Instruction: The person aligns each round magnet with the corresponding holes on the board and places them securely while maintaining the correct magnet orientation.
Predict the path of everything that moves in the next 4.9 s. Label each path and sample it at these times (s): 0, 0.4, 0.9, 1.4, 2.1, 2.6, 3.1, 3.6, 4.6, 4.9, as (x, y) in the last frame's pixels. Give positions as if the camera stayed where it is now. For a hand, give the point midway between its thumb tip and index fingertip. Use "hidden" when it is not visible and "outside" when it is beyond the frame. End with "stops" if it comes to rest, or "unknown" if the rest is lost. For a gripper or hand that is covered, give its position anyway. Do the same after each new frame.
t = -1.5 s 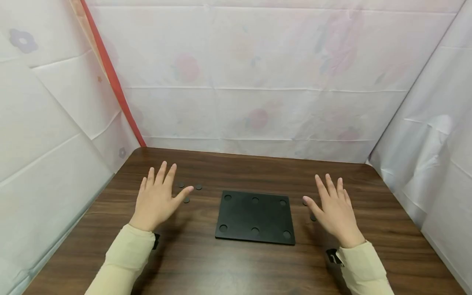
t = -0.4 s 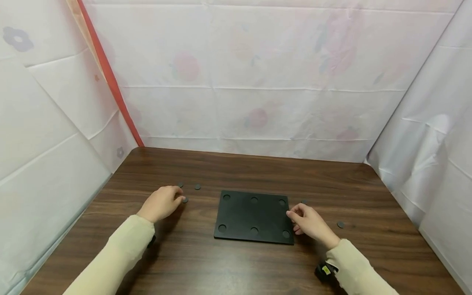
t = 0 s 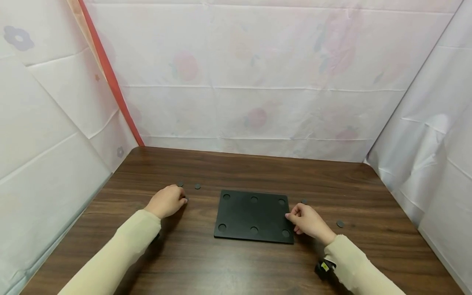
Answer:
small round dark magnet: (186, 200) (186, 199) (186, 199) (186, 200) (184, 201) (194, 190) (213, 190) (224, 193) (227, 195) (227, 196)
left hand: (179, 202) (179, 203) (179, 201) (178, 201) (175, 199) (185, 193) (205, 192) (214, 192) (215, 195) (217, 197)

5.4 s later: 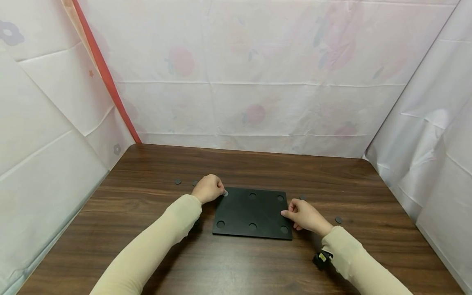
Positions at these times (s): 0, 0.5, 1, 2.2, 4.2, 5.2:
left hand: (215, 194) (217, 195) (217, 195) (188, 179) (188, 186) (187, 185)

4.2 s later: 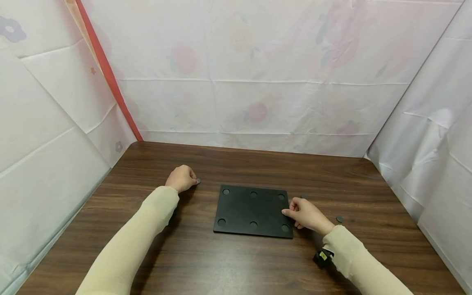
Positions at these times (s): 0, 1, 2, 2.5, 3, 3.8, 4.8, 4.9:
small round dark magnet: (198, 181) (197, 182) (203, 182) (209, 191) (217, 209) (221, 220) stops
left hand: (189, 184) (188, 183) (193, 185) (200, 194) (206, 210) (207, 220) (209, 223) (210, 224)

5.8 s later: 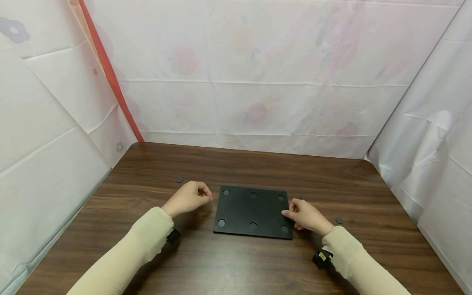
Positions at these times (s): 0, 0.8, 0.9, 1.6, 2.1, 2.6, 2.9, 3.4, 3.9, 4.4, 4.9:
left hand: (204, 200) (184, 171) (183, 169) (174, 176) (172, 178) (172, 179) (172, 180) (172, 181) (172, 181) (169, 181) (174, 180)

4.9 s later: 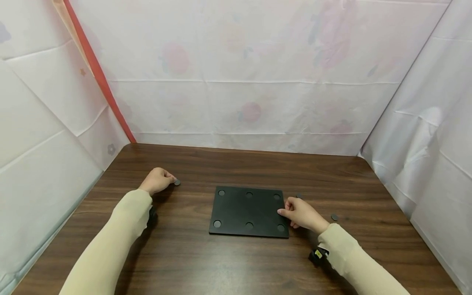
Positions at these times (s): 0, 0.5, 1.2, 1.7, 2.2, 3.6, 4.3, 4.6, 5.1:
small round dark magnet: (177, 183) (187, 180) (221, 185) (237, 185) (249, 189) (250, 193) stops
left hand: (167, 182) (178, 179) (210, 185) (227, 186) (239, 189) (237, 192) (242, 193) (242, 193) (240, 187)

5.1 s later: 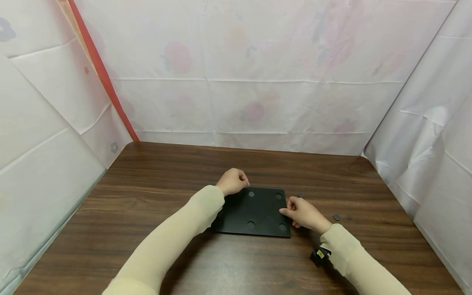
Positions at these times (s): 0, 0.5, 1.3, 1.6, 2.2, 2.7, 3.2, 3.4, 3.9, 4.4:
left hand: (241, 186) (228, 177) (209, 187) (207, 193) (208, 203) (211, 205) stops

